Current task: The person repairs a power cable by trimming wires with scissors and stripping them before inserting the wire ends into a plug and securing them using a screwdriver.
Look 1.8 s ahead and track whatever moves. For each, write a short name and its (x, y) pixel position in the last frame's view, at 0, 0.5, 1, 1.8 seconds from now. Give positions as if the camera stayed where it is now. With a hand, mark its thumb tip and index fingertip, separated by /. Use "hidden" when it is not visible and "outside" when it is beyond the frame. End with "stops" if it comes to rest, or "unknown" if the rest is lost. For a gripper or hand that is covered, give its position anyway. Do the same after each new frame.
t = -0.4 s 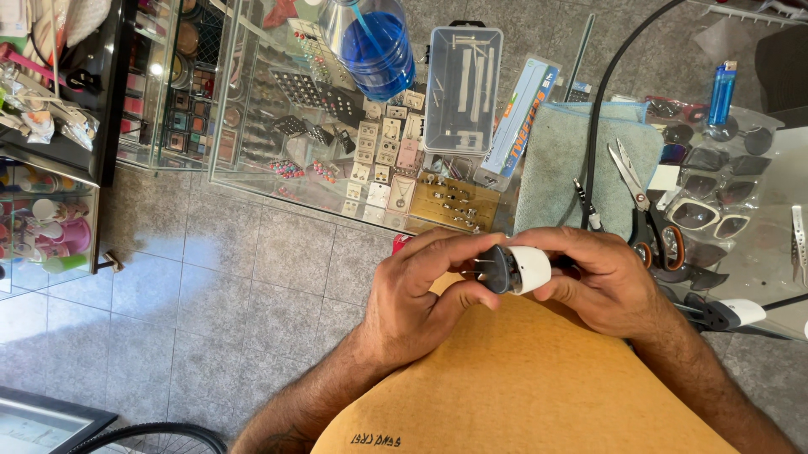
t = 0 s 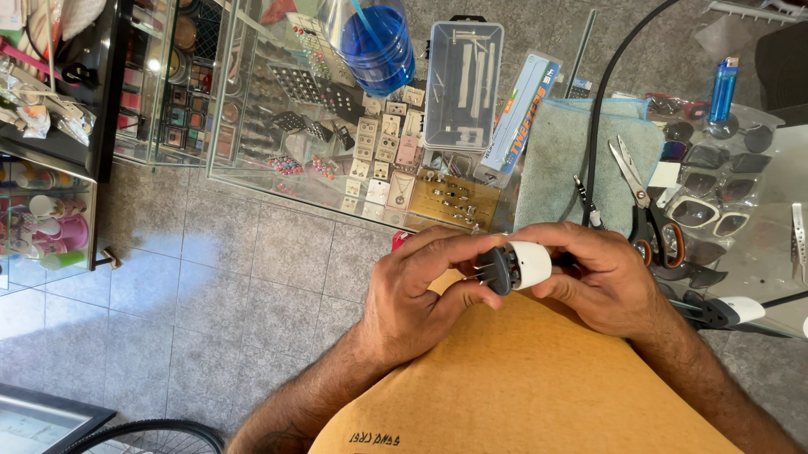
left hand: (504, 292)/(494, 242) (506, 299)/(498, 248) (489, 279)/(491, 230) (491, 280)/(494, 226)
right hand: (531, 289)/(517, 241) (527, 299)/(513, 247) (534, 272)/(507, 245) (511, 293)/(508, 232)

